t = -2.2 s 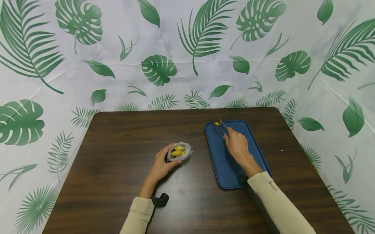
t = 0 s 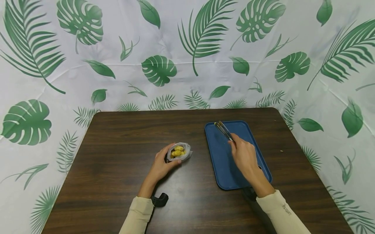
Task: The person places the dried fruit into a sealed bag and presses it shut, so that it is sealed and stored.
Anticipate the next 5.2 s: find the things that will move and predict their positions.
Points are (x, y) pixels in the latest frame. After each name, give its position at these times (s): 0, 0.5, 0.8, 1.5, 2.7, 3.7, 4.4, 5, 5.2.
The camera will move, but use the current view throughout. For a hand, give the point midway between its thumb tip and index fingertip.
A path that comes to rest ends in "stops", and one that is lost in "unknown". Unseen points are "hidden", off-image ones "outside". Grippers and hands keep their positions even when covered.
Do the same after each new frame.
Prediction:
metal tongs: (231, 137) (229, 138) (227, 138) (223, 140) (210, 144) (204, 148) (201, 150) (208, 148) (212, 146)
yellow dried fruit piece: (217, 124) (214, 124) (211, 124) (205, 125) (192, 130) (186, 136) (183, 149) stops
right hand: (230, 139) (229, 139) (226, 139) (222, 140) (210, 144) (204, 148) (201, 151) (207, 147) (210, 145)

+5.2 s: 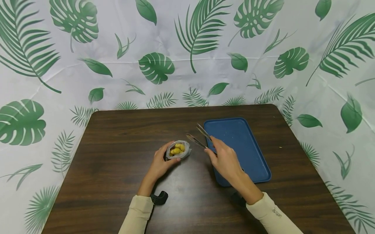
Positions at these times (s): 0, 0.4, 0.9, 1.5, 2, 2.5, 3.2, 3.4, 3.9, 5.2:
metal tongs: (210, 144) (217, 142) (225, 141) (235, 140) (241, 139) (247, 138) (253, 139) (255, 139) (259, 140) (270, 143)
right hand: (209, 143) (216, 141) (224, 139) (234, 137) (240, 136) (246, 135) (254, 135) (255, 135) (260, 135) (271, 139)

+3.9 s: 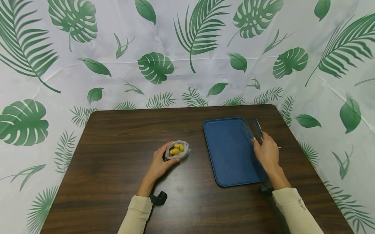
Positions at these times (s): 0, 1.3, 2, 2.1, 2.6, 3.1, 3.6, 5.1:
metal tongs: (258, 140) (269, 143) stops
right hand: (259, 135) (270, 139) (269, 138) (268, 138) (262, 134) (248, 134) (227, 138) (192, 147)

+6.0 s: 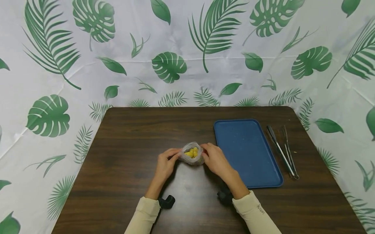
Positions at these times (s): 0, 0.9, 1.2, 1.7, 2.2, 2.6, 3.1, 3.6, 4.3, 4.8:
clear zip bag of dried fruit: (192, 153) (188, 150) (185, 152) (185, 148) (188, 149) (188, 139) (191, 141) (187, 142) (195, 166) (197, 175)
left hand: (184, 151) (176, 139) (171, 132) (178, 133) (173, 133) (186, 155) (178, 153) (175, 145) (187, 154) (191, 165)
right hand: (202, 151) (203, 157) (204, 165) (196, 152) (201, 142) (206, 130) (214, 129) (209, 139) (211, 160) (208, 168)

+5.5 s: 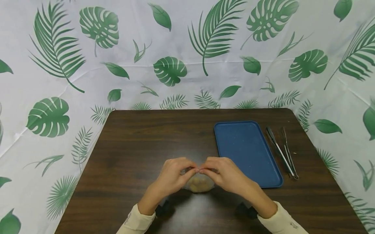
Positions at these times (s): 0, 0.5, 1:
left hand: (200, 171) (193, 174) (189, 162)
right hand: (201, 173) (209, 174) (209, 163)

